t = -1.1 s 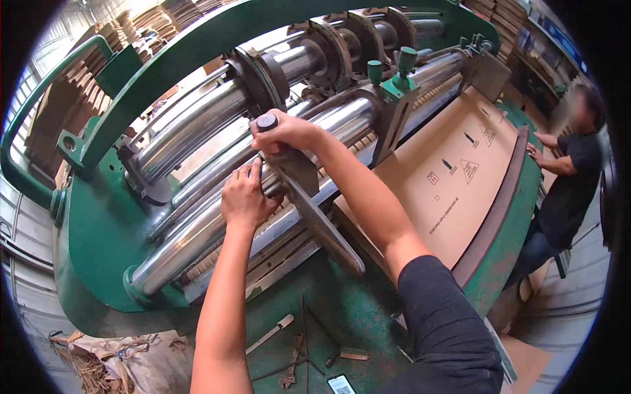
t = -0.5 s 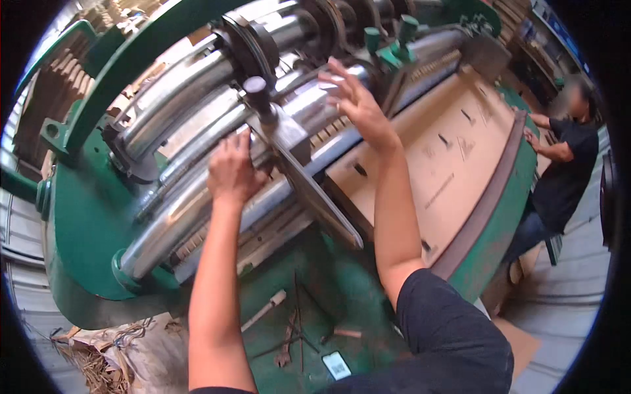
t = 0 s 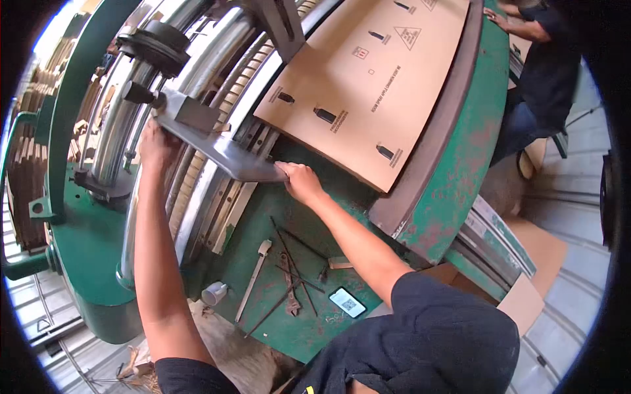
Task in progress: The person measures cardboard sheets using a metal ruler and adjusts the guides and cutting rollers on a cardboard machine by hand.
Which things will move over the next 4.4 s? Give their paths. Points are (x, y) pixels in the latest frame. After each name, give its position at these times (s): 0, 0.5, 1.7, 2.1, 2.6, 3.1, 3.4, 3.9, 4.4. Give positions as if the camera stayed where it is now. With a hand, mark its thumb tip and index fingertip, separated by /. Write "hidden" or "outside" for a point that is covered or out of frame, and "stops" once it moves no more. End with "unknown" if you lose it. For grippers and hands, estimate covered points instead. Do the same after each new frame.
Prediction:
metal side guide plate with black knob: (210, 146) (216, 124) (223, 105) (227, 100) (230, 112) (219, 102) hidden hidden hidden
left hand: (177, 134)/(160, 118) (179, 108)/(172, 99) (197, 99)/(170, 83) (202, 97)/(175, 82) (201, 99)/(173, 82) (200, 101)/(171, 84) (198, 101)/(170, 84) (289, 271)/(266, 262) outside
right hand: (286, 177)/(280, 162) (307, 165)/(299, 155) (244, 71)/(241, 44) (159, 61)/(157, 42) (150, 75)/(159, 60) (134, 54)/(138, 68) (155, 33)/(168, 37) (365, 295)/(368, 276) (343, 320)/(351, 300)

